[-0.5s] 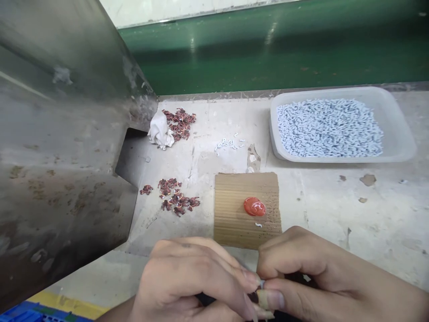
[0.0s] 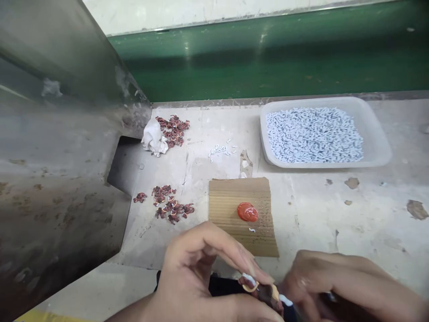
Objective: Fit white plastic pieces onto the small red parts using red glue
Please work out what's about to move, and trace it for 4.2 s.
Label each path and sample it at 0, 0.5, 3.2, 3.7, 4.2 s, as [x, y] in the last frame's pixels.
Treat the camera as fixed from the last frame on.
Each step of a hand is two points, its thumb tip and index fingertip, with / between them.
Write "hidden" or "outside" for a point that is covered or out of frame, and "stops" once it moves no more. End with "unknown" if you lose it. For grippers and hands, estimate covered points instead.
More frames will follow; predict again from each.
small red part: hidden [235, 239] [306, 80] stops
small white plastic piece: [286, 300] [252, 245] hidden hidden hidden
left hand: outside/[266, 293] [225, 282]/[203, 238] [261, 318]/[257, 285] [251, 315]/[251, 303] [217, 267]/[226, 247]

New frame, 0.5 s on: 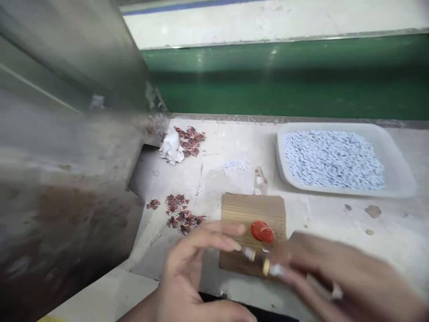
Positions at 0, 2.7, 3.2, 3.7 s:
small red part: [262, 262] [346, 117] stops
small red part: hidden [222, 281] [227, 281] [231, 282]
left hand: [253, 308]/[231, 258] outside/[285, 315] outside [243, 289]/[250, 268]

